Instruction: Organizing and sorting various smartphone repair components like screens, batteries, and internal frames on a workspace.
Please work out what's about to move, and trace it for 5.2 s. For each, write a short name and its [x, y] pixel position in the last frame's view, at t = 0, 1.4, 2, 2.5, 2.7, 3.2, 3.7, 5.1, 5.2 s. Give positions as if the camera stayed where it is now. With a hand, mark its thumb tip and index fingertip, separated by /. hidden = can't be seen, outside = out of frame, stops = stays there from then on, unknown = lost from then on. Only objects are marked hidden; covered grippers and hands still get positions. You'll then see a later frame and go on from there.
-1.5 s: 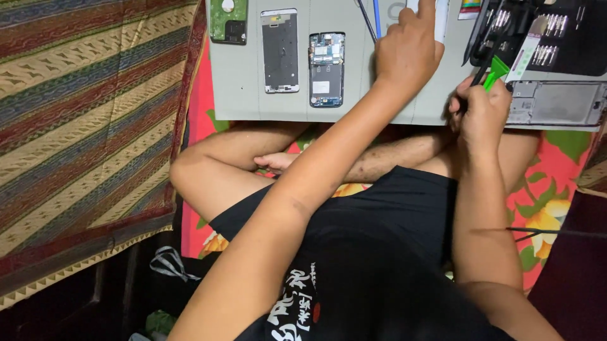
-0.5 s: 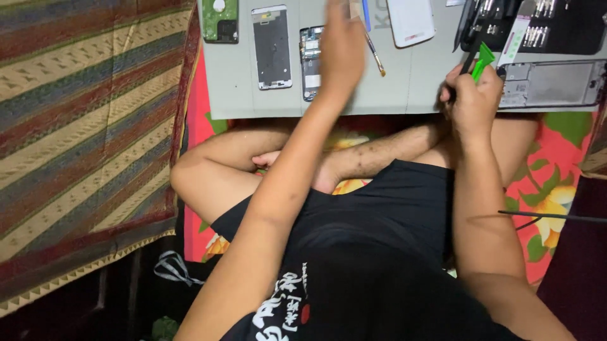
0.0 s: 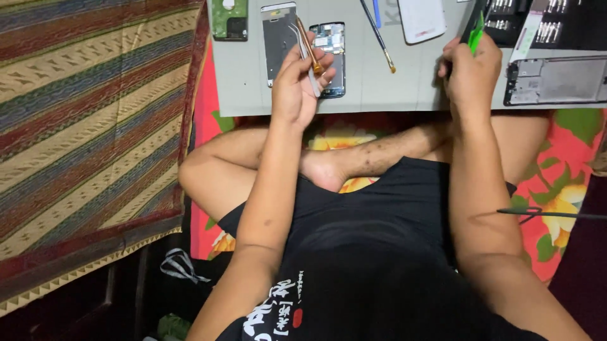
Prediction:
green plastic pry tool: [475, 40] hidden [459, 22] [467, 26] [464, 27] [465, 29] [473, 35] [372, 19] [386, 19]
white phone back cover: [422, 17] hidden [413, 27] [425, 29] [423, 29] [425, 33] [426, 40] [343, 23] [371, 21]
gold precision screwdriver: [309, 47] [175, 101] [218, 91] [240, 81] [241, 78] [239, 78] stops
curved metal tweezers: [305, 59] [194, 110] [215, 95] [235, 84] stops
left hand: [307, 61]/[310, 35] [154, 105]/[187, 104] [232, 90]/[230, 89] [242, 85]/[237, 82] [243, 85]/[236, 80] [243, 81]/[238, 82] stops
right hand: [457, 53]/[450, 49] [569, 17]/[563, 3] [452, 33]/[445, 16] [460, 30]/[462, 32] [455, 30]/[459, 36] [460, 36]/[461, 30] [467, 36]/[469, 43] [369, 20]/[374, 20] [398, 14]/[402, 19]

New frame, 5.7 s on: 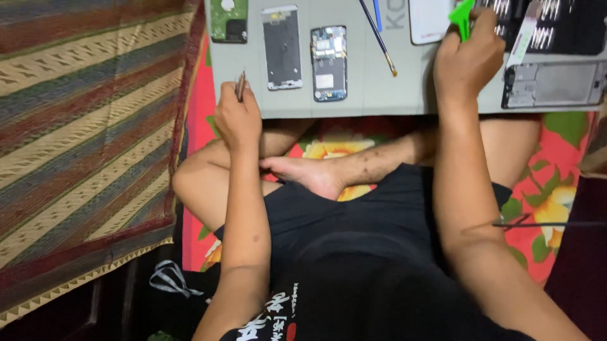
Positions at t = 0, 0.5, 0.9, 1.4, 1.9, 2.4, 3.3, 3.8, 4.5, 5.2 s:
green plastic pry tool: [464, 27] [460, 15] [480, 17] [390, 28] [395, 24] [405, 21] [373, 25] stops
thin black-handled brush: [377, 36] [377, 36] [377, 36] [377, 36] [377, 36] [377, 36] [353, 57] [397, 17] [368, 19] [354, 30]
white phone back cover: [430, 17] outside stops
gold precision screwdriver: [241, 87] [235, 96] [239, 96] [237, 89] outside outside [330, 4] stops
curved metal tweezers: [238, 89] [232, 98] [235, 98] [234, 92] outside outside outside stops
left hand: [246, 89]/[239, 93] [240, 99]/[232, 98] [242, 100]/[233, 99] [239, 99]/[235, 91] outside outside [335, 62]/[324, 38] [336, 69]/[313, 38] [326, 71]/[304, 39] [329, 70]/[318, 43]
right hand: [462, 39]/[469, 16] [456, 28]/[458, 15] [476, 28]/[478, 27] [394, 40]/[401, 14] [398, 45]/[398, 23] [379, 51]/[386, 49] [389, 52]/[391, 48] [376, 13]/[362, 5] [335, 31]/[342, 31] [332, 37]/[336, 34]

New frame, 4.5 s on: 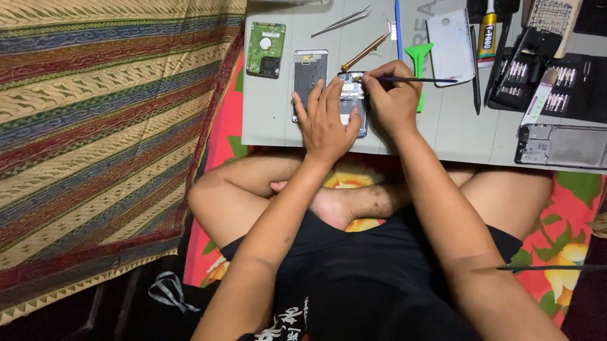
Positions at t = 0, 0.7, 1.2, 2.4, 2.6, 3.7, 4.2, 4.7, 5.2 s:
thin black-handled brush: [410, 80] [398, 83] [396, 84] [403, 87] [401, 88] [404, 89] stops
left hand: [354, 111]/[338, 81] [358, 110]/[350, 86] [357, 111]/[350, 87] [358, 113]/[351, 90] stops

